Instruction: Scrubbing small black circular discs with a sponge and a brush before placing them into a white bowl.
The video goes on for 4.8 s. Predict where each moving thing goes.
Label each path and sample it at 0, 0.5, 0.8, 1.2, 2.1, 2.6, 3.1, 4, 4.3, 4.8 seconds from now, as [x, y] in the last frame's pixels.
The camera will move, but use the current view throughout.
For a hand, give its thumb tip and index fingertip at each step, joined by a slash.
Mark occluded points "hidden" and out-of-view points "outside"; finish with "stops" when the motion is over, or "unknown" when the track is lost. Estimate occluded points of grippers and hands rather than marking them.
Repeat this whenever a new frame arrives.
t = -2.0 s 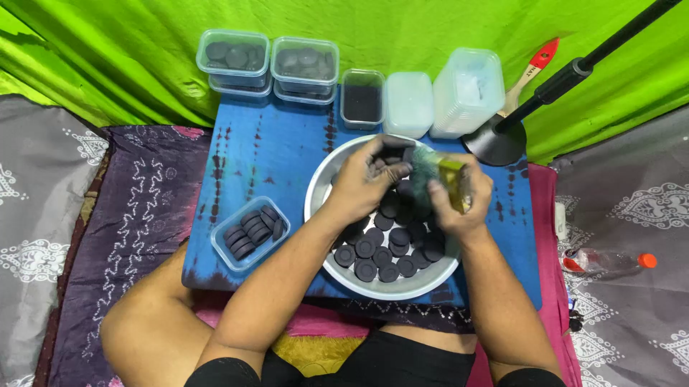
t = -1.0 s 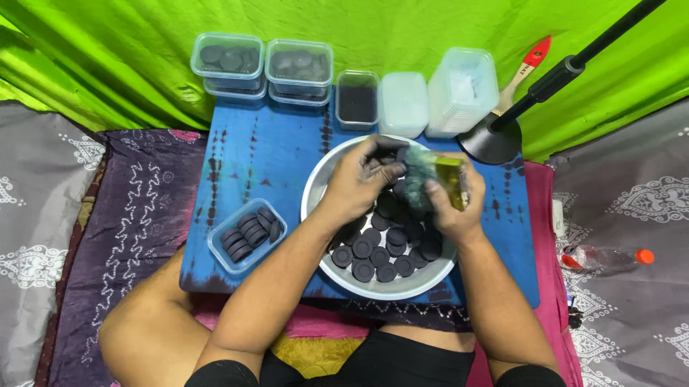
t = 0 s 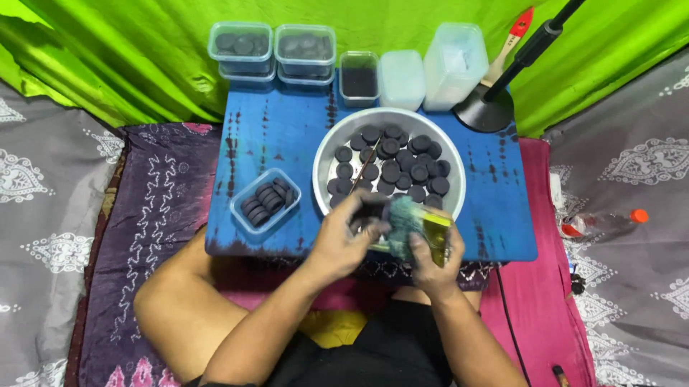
gold-handled brush with teal bristles: [418, 231] [405, 244] [398, 254] [382, 265] [368, 258] [371, 269] [360, 272] [385, 270] [388, 269] [374, 258]
small black discs: [368, 219] [359, 246] [354, 255] [345, 250] [330, 253] [328, 267] [321, 259] [328, 269] [334, 276] [328, 268]
left hand: [388, 226]/[386, 199] [376, 259]/[373, 233] [368, 265]/[367, 242] [362, 255]/[361, 231] [342, 257]/[340, 234] [349, 278]/[346, 252] [333, 265]/[335, 239] [345, 276]/[344, 260] [352, 281]/[350, 265] [340, 266]/[345, 235]
right hand: [408, 232]/[419, 214] [397, 250]/[409, 232] [392, 260]/[402, 242] [375, 277]/[387, 254] [364, 270]/[374, 250] [366, 279]/[378, 262] [349, 284]/[359, 268] [376, 276]/[390, 253] [378, 275]/[393, 252] [361, 266]/[379, 245]

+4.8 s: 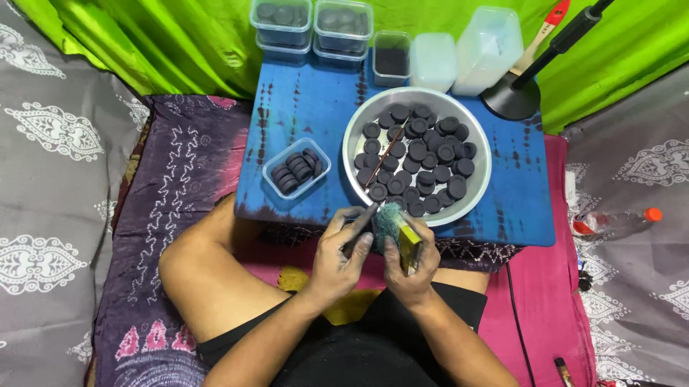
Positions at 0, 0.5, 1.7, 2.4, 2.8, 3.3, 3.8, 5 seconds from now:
gold-handled brush with teal bristles: [398, 231] [406, 237] [388, 254] [375, 261] [392, 232] [374, 252] [382, 245] [427, 239]
small black discs: [356, 234] [365, 231] [355, 238] [349, 233] [354, 231] [354, 226] [354, 222] [381, 244]
left hand: [368, 234]/[376, 204] [379, 243]/[376, 217] [360, 248]/[370, 227] [348, 241]/[361, 220] [357, 243]/[366, 213] [353, 229]/[365, 211] [358, 215]/[367, 206] [396, 259]/[391, 236]
right hand: [385, 238]/[404, 219] [401, 244]/[411, 231] [383, 266]/[395, 245] [364, 271]/[373, 252] [387, 242]/[401, 222] [365, 259]/[374, 237] [374, 254]/[389, 239] [420, 244]/[431, 225]

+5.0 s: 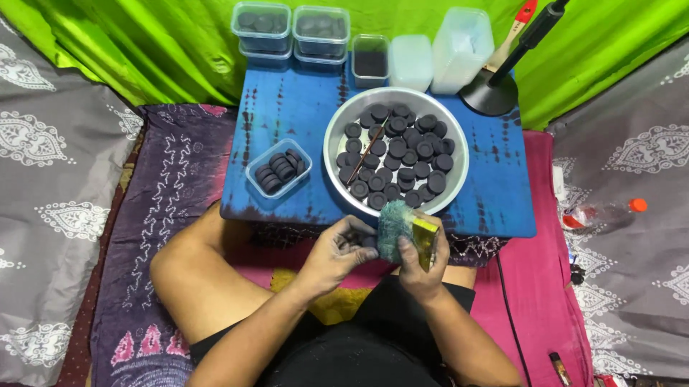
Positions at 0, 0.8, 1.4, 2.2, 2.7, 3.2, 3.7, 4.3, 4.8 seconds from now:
gold-handled brush with teal bristles: [408, 233] [392, 241] [402, 234] [374, 247] [532, 177] [538, 188] stops
small black discs: [363, 240] [353, 221] [355, 245] [336, 229] [261, 202] [267, 189] [267, 181] stops
left hand: [377, 253]/[373, 231] [365, 229]/[363, 204] [376, 260]/[375, 237] [351, 230]/[353, 213] [284, 208]/[278, 188] [277, 201]/[283, 182] [276, 202]/[287, 185] [279, 209]/[284, 189] [279, 212]/[279, 189]
right hand: [401, 238]/[412, 220] [386, 249]/[400, 233] [397, 240]/[409, 227] [370, 258]/[382, 243] [527, 179]/[564, 177] [538, 185]/[564, 184] [538, 188]/[564, 189] [536, 186]/[557, 180] [535, 186]/[560, 184]

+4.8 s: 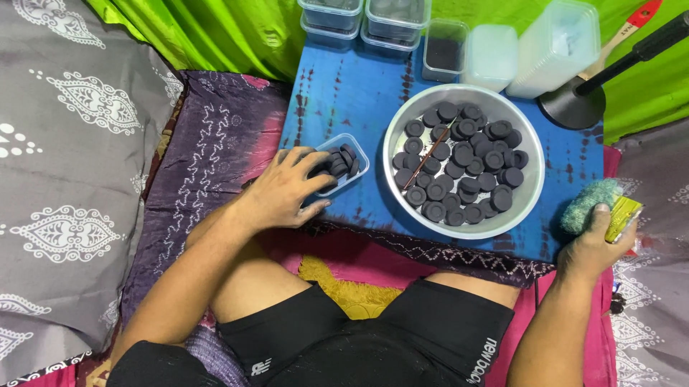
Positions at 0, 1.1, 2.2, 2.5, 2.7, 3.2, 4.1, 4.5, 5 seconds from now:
gold-handled brush with teal bristles: [604, 211] [603, 210] [558, 115] [557, 115] [559, 114] [547, 155] [460, 237] [472, 234] [467, 233]
small black discs: hidden hidden hidden hidden [466, 147] [432, 161] [421, 205] [430, 222] [417, 226]
left hand: [327, 205]/[330, 181] [337, 203]/[340, 164] [465, 176]/[481, 151] [451, 167]/[464, 152] [471, 165]/[480, 132] [448, 170]/[455, 143] [438, 216]/[442, 193] [446, 236]/[448, 213] [436, 237]/[436, 215]
right hand: [605, 208]/[634, 210] [605, 207]/[638, 208] [548, 116]/[564, 103] [549, 115]/[566, 102] [550, 115]/[567, 102] [537, 153]/[553, 142] [448, 235]/[460, 224] [464, 236]/[473, 223] [459, 233]/[467, 219]

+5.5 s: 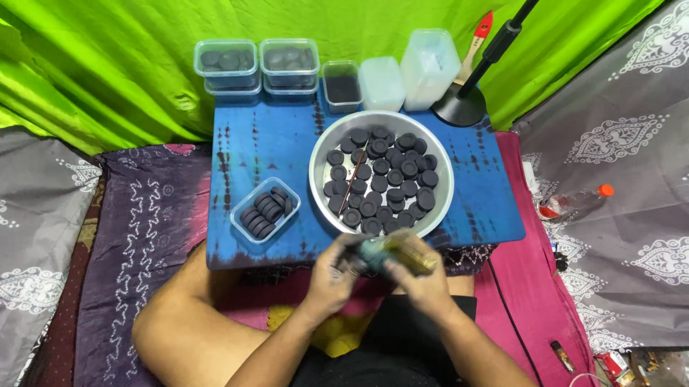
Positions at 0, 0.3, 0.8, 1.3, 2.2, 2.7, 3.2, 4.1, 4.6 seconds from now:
gold-handled brush with teal bristles: [394, 255] [396, 258] [402, 263] [403, 254] [399, 260] [386, 272] [396, 256] [399, 251] [383, 246]
small black discs: [351, 258] [356, 261] [365, 247] [363, 258] [359, 263] [353, 251] [354, 256] [344, 251] [334, 257]
left hand: [371, 260]/[370, 238] [376, 267]/[374, 248] [373, 256]/[377, 232] [379, 268]/[373, 248] [376, 271]/[372, 249] [356, 258]/[363, 236] [365, 268]/[363, 246] [335, 255]/[352, 236] [353, 258]/[357, 233]
right hand: [379, 266]/[381, 248] [383, 264]/[388, 250] [391, 267]/[387, 255] [392, 255]/[394, 245] [386, 262]/[390, 250] [373, 277]/[374, 265] [382, 256]/[386, 244] [384, 257]/[385, 243] [365, 256]/[371, 233]

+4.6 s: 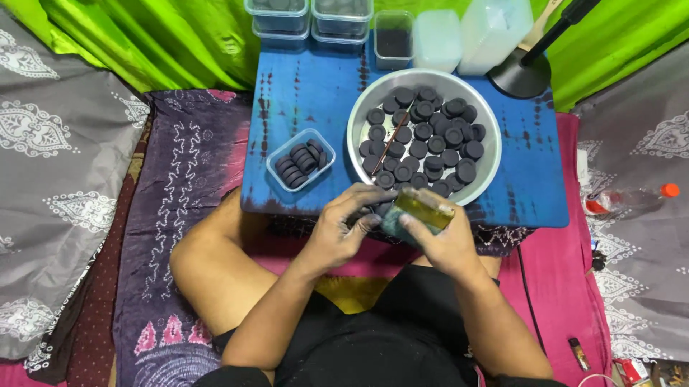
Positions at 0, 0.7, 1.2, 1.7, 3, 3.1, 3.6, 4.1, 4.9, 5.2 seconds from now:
gold-handled brush with teal bristles: [416, 212] [517, 167] [588, 154] [535, 138] [419, 210] [421, 206] [417, 220] [437, 214] [425, 225] [422, 221]
small black discs: [366, 213] [375, 190] [390, 179] [397, 178] [382, 188] [380, 196] [391, 194] [395, 220] [396, 201] [389, 204]
left hand: [385, 216]/[392, 192] [383, 196]/[384, 174] [398, 183]/[398, 162] [403, 184]/[404, 167] [389, 190]/[395, 171] [392, 206]/[396, 185] [391, 202]/[393, 178] [409, 228]/[405, 206] [402, 206]/[403, 186] [399, 210]/[400, 190]
right hand: [396, 219]/[404, 198] [510, 176]/[513, 162] [586, 139]/[595, 130] [522, 141]/[535, 139] [408, 220]/[432, 197] [418, 213]/[433, 190] [415, 229]/[426, 210] [433, 218]/[449, 204] [422, 231]/[436, 216] [419, 228]/[433, 212]

